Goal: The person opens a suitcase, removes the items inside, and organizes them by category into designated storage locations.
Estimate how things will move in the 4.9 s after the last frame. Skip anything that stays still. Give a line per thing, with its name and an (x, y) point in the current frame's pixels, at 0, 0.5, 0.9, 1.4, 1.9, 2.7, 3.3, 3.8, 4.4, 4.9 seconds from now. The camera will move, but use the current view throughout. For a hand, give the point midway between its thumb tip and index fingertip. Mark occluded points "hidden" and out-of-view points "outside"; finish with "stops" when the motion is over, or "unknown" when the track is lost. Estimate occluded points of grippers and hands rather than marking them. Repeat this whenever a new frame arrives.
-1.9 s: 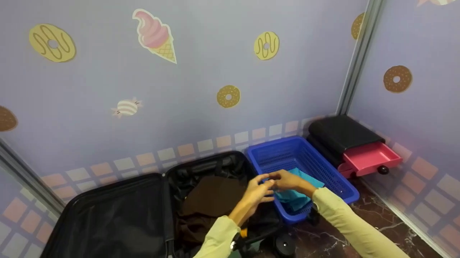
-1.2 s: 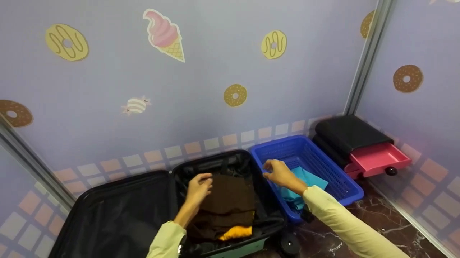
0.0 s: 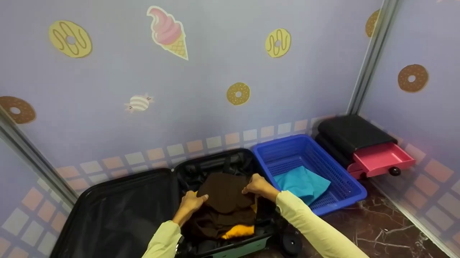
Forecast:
brown garment: (221, 204) (224, 202) (224, 202) (221, 181) (236, 172) (290, 163) (303, 186) stops
orange garment: (239, 231) (239, 231) (239, 231) (239, 231) (239, 231) (239, 231) (239, 231) (239, 231) (239, 231) (221, 214)
left hand: (202, 195) (201, 198) (205, 187) (211, 160) (209, 162) (260, 164) (269, 169) (244, 174) (198, 192) (201, 199)
right hand: (244, 188) (246, 187) (244, 188) (236, 174) (249, 158) (302, 140) (299, 150) (263, 169) (246, 190) (243, 194)

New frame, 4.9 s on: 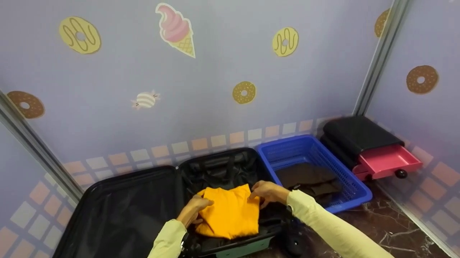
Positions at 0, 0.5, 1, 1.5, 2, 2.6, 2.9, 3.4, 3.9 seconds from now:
orange garment: (229, 211) (228, 212) (234, 200) (255, 182) (289, 171) (313, 177) (311, 176) (310, 176) hidden
left hand: (204, 197) (205, 206) (213, 192) (224, 175) (254, 169) (291, 181) (296, 188) (296, 194) unknown
right hand: (247, 193) (239, 188) (247, 175) (268, 161) (297, 151) (318, 161) (322, 158) unknown

